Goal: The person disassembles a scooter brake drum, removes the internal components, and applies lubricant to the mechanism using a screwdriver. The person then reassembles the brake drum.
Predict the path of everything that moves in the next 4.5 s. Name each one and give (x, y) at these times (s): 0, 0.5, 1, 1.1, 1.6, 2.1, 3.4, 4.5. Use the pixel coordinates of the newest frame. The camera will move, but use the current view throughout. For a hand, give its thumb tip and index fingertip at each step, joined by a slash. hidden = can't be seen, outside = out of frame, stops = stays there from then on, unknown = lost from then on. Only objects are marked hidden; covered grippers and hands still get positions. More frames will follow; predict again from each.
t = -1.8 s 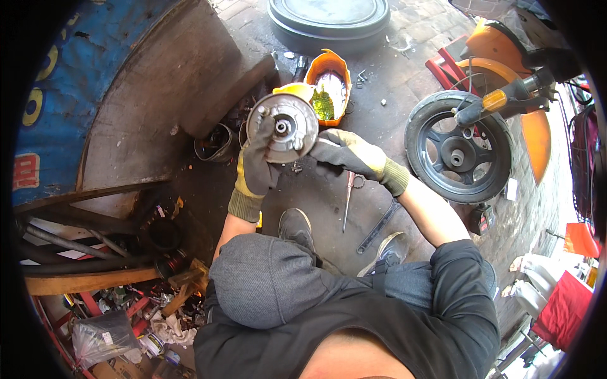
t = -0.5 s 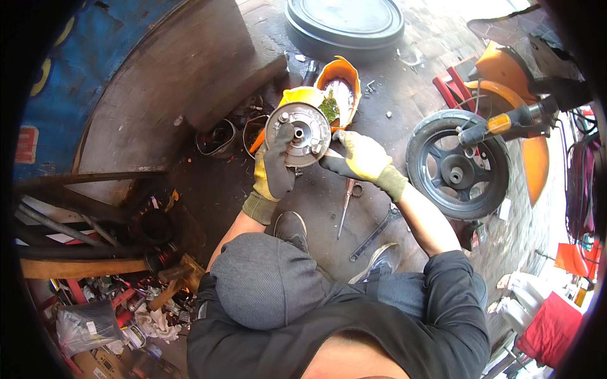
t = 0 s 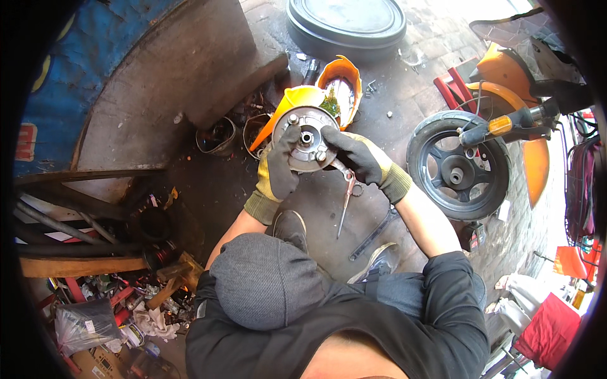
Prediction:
round metal brake drum plate with lever arm: (306, 138) (305, 140) (307, 140) (307, 140) (309, 142) (306, 142) (305, 143) (294, 142)
left hand: (303, 150)/(304, 127) (304, 149)/(302, 129) (304, 153)/(302, 130) (307, 153)/(302, 129) (301, 154)/(304, 131) (300, 159)/(300, 132) (299, 137)/(305, 123) (272, 126)/(287, 120)
right hand: (329, 127)/(313, 140) (325, 132)/(314, 143) (323, 136)/(316, 146) (324, 139)/(318, 150) (326, 139)/(322, 154) (322, 138)/(313, 150) (323, 141)/(316, 157) (338, 121)/(302, 131)

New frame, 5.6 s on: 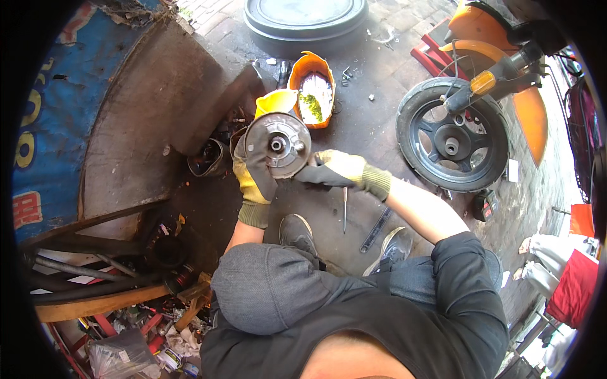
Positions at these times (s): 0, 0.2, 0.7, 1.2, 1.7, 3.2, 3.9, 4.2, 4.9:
round metal brake drum plate with lever arm: (278, 145) (281, 154) (283, 157) (283, 154) (284, 151) (273, 145) (278, 153) (286, 160) (282, 156)
left hand: (270, 142)/(266, 127) (275, 151)/(266, 133) (276, 152)/(270, 134) (275, 149)/(265, 130) (274, 145)/(264, 130) (263, 143)/(261, 128) (269, 143)/(265, 130) (283, 149)/(276, 130) (276, 143)/(270, 127)
right hand: (303, 168)/(311, 178) (312, 154)/(320, 154) (320, 159)/(321, 155) (313, 175)/(320, 174) (305, 185)/(314, 178) (309, 165)/(311, 166) (308, 188)/(317, 183) (315, 180)/(321, 173) (309, 131)/(287, 146)

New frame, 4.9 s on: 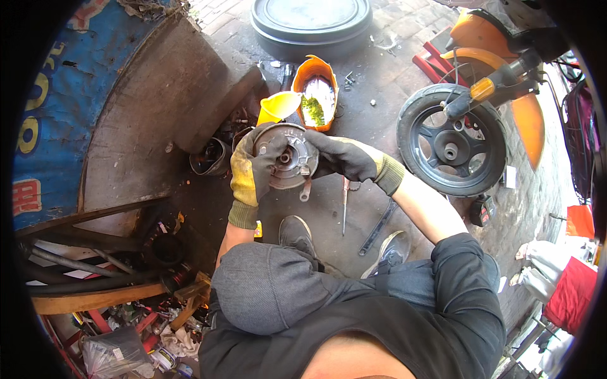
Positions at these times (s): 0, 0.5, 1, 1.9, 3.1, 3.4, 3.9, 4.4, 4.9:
round metal brake drum plate with lever arm: (285, 156) (290, 162) (291, 162) (291, 161) (295, 137) (281, 136) (284, 135) (300, 133) (289, 138)
left hand: (280, 143)/(274, 127) (289, 143)/(281, 136) (288, 142)/(282, 137) (282, 148)/(288, 143) (294, 148)/(310, 142) (286, 155)/(295, 145) (287, 137)/(290, 131) (305, 141)/(302, 136) (294, 142)/(289, 133)
right hand: (313, 133)/(290, 147) (305, 148)/(297, 159) (304, 147)/(301, 160) (302, 149)/(302, 163) (316, 130)/(309, 144) (320, 142)/(314, 155) (301, 170)/(302, 173) (302, 179)/(299, 176) (342, 160)/(365, 168)

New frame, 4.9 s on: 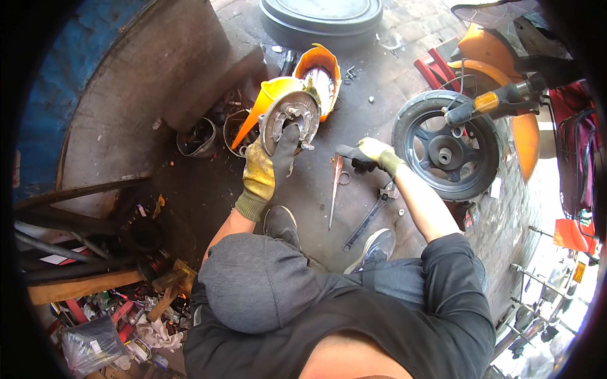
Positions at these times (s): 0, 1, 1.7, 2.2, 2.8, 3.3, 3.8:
round metal brake drum plate with lever arm: (290, 124) (257, 120) (254, 121) (257, 123) (259, 121) (267, 120) (268, 120)
long screwdriver with translucent red handle: (335, 189) (352, 64) (352, 77) (341, 95) (350, 87) (332, 97) (331, 100)
left hand: (296, 128)/(289, 119) (263, 125)/(258, 119) (257, 126)/(256, 123) (260, 127)/(257, 122) (265, 127)/(258, 120) (268, 124)/(265, 112) (269, 125)/(265, 112)
right hand: (336, 153)/(357, 164) (407, 63)/(388, 58) (374, 65)/(367, 65) (348, 81)/(349, 81) (398, 69)/(381, 72) (401, 53)/(372, 58) (397, 54)/(371, 59)

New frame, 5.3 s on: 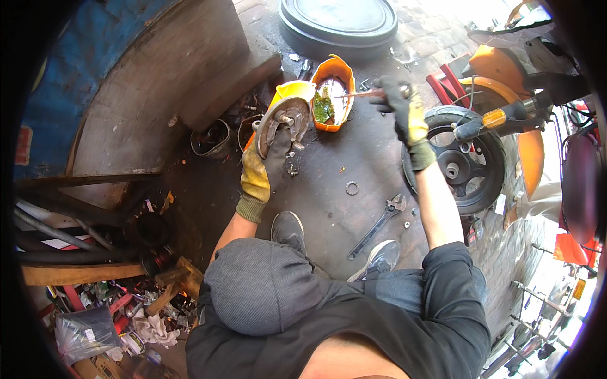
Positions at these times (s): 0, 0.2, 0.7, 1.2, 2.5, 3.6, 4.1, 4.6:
long screwdriver with translucent red handle: (358, 95) (346, 100) (354, 105) (358, 110) (366, 98) (368, 99) (352, 113) (355, 111)
right hand: (388, 80)/(384, 80) (363, 90)/(366, 89) (381, 87)/(377, 88) (421, 75)/(395, 74) (433, 67)/(406, 66) (425, 79)/(412, 67) (407, 79)/(386, 67) (408, 87)/(395, 67)

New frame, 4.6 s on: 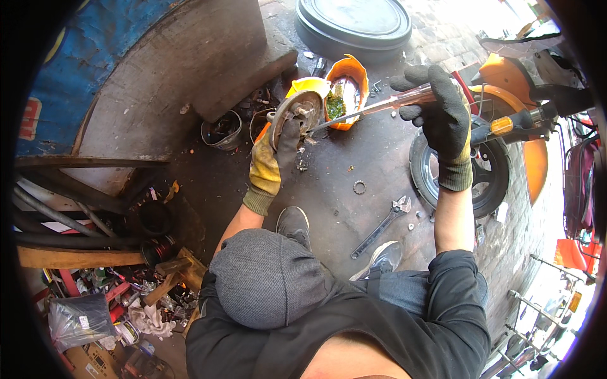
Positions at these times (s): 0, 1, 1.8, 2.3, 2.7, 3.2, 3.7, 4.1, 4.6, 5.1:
round metal brake drum plate with lever arm: (297, 121) (293, 124) (296, 120) (298, 121) (298, 121) (294, 118) (291, 117) (307, 121) (305, 124) (322, 132)
long screwdriver with translucent red handle: (372, 109) (363, 101) (376, 110) (368, 112) (372, 112) (392, 148) (380, 189) (383, 198) stops
left hand: (295, 126)/(292, 116) (291, 127)/(290, 117) (293, 122)/(294, 115) (296, 126)/(289, 114) (297, 126)/(292, 114) (291, 120)/(292, 114) (280, 123)/(293, 116) (295, 122)/(314, 118) (300, 126)/(311, 119) (316, 146)/(322, 127)
right hand: (423, 90)/(412, 70) (381, 90)/(382, 90) (436, 89)/(429, 67) (429, 81)/(404, 74) (435, 83)/(407, 77) (414, 94)/(403, 105) (375, 155)/(386, 159) (317, 161)/(312, 173) (334, 158)/(344, 156) (345, 152)/(341, 165)

